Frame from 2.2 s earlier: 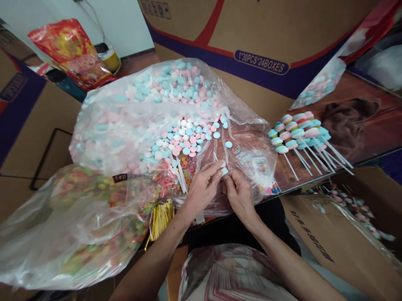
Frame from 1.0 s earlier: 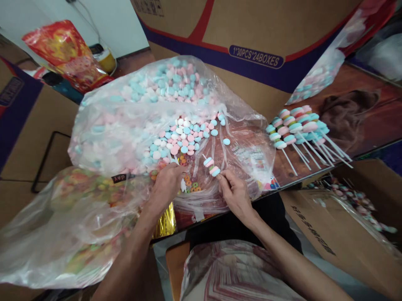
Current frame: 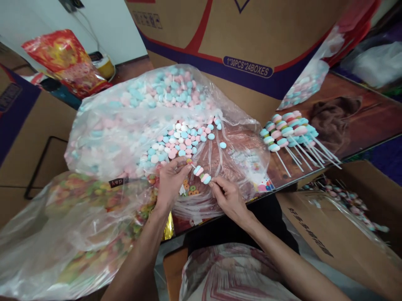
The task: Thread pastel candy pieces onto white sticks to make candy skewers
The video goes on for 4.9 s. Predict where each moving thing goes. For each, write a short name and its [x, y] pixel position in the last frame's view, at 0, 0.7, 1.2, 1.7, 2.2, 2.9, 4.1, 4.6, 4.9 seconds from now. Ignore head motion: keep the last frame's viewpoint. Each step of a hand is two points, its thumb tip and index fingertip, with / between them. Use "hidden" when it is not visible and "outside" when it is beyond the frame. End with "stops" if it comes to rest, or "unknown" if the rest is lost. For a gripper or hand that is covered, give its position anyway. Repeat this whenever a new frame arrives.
pastel candy skewer: [202, 175] [204, 174] [203, 175] [204, 175] [204, 174] [203, 175] [216, 170] [219, 169] [229, 167]
yellow ring candy: hidden hidden hidden hidden hidden [185, 166] [213, 161] [214, 160] [227, 156]
left hand: [194, 165]/[190, 159] [185, 163]/[183, 160] [126, 188]/[125, 184] [119, 178]/[122, 174] [181, 182]/[189, 184] [189, 167]/[183, 164] [209, 155]/[204, 156] [197, 150]/[197, 150] [220, 146]/[221, 147]
right hand: [211, 183]/[211, 191] [213, 183]/[214, 193] [211, 184]/[213, 193] [211, 184]/[214, 193] [212, 183]/[214, 192] [212, 184]/[213, 194] [221, 179]/[219, 189] [227, 179]/[226, 190] [235, 177]/[231, 188]

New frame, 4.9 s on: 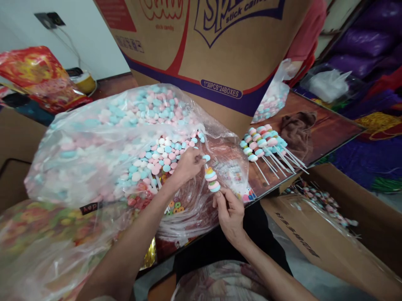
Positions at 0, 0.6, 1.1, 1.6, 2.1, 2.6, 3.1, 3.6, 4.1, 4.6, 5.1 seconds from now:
pastel candy skewer: [212, 181] [214, 180] [211, 182] [208, 181] [201, 186] [197, 185] [199, 184] [194, 178] [218, 166] [245, 157] [242, 160]
yellow ring candy: [209, 171] [211, 170] [207, 170] [203, 171] [194, 176] [191, 177] [194, 178] hidden hidden hidden hidden
blue marshmallow candy: hidden [198, 160] [191, 172] [197, 175] [187, 170] [188, 172] [193, 176] [188, 170] [209, 160] [237, 149] [236, 152]
left hand: [204, 160]/[204, 161] [202, 158]/[197, 160] [196, 170]/[192, 174] [195, 177]/[198, 172] [188, 171]/[189, 166] [187, 175]/[188, 168] [190, 178]/[194, 172] [188, 169]/[186, 164] [201, 168]/[197, 157] [188, 175]/[186, 171] [169, 160]/[167, 173]
right hand: [218, 192]/[215, 203] [220, 191]/[217, 203] [218, 192]/[215, 203] [214, 191]/[214, 203] [209, 195]/[209, 206] [205, 194]/[206, 205] [205, 192]/[208, 203] [205, 187]/[204, 198] [234, 177]/[231, 186] [255, 165]/[250, 169] [215, 185]/[208, 185]

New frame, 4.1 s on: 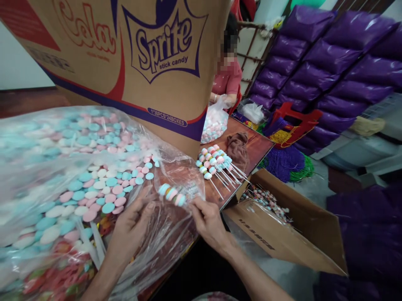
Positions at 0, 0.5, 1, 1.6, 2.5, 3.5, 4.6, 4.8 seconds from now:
pastel candy skewer: [174, 196] [202, 178] [199, 184] stops
white stick with pastel candies: hidden hidden hidden hidden [123, 240] [139, 230] [138, 229] [147, 224]
blue marshmallow candy: [164, 190] [195, 172] [193, 176] stops
blue and pink marshmallow candy: hidden hidden hidden hidden hidden [119, 218] [129, 218] [145, 222]
left hand: [154, 203]/[152, 188] [139, 214]/[138, 208] [110, 202]/[108, 219] [73, 218]/[88, 210] [105, 212]/[111, 205] [120, 224]/[121, 216] [127, 221]/[133, 209] [141, 226]/[150, 215]
right hand: [190, 205]/[189, 215] [211, 185]/[208, 190] [171, 220]/[164, 221] [103, 260]/[99, 252] [142, 243]/[141, 255] [151, 234]/[155, 244] [142, 234]/[133, 238] [146, 228]/[146, 239]

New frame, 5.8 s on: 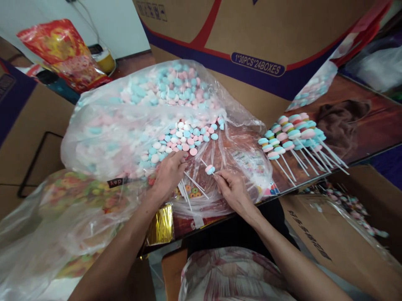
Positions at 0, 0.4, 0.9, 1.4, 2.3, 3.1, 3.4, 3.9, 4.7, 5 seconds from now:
left hand: [184, 163]/[189, 158] [190, 163]/[191, 167] [199, 160]/[197, 160] [201, 167]/[200, 168] [202, 164]/[205, 167] [187, 169]/[189, 169] [108, 192]/[107, 187] [139, 175]/[145, 174] [191, 159]/[193, 163] [193, 160]/[188, 169]
right hand: [217, 176]/[219, 187] [217, 176]/[218, 187] [215, 178]/[209, 182] [216, 181]/[213, 189] [213, 181]/[210, 189] [218, 181]/[217, 187] [215, 182]/[214, 187] [215, 181]/[214, 188] [218, 178]/[217, 186] [218, 178]/[218, 187]

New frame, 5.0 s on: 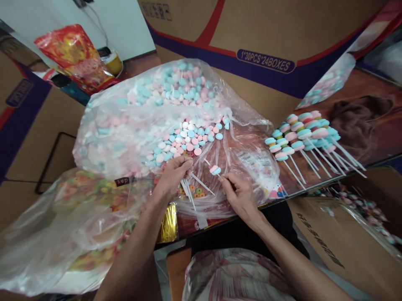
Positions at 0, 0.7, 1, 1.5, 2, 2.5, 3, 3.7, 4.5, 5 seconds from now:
left hand: [197, 159]/[192, 168] [205, 184]/[209, 190] [203, 180]/[207, 179] [200, 161]/[198, 161] [202, 161]/[198, 161] [204, 167]/[200, 164] [211, 163]/[204, 164] [196, 151]/[199, 150] [194, 149]/[201, 142] [199, 159]/[209, 152]

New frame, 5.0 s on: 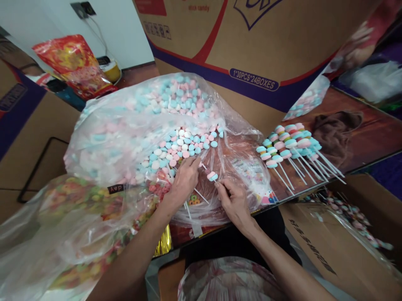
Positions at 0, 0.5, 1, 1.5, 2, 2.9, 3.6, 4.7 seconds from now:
pink marshmallow candy: hidden [199, 163] [201, 166] [212, 171] [210, 170] [207, 172] [206, 171] [210, 175]
left hand: [195, 167]/[204, 160] [201, 166]/[200, 161] [200, 169]/[204, 162] [207, 176]/[216, 168] [188, 163]/[192, 157] [188, 161]/[194, 162] [193, 162]/[189, 156] [209, 168]/[199, 167]

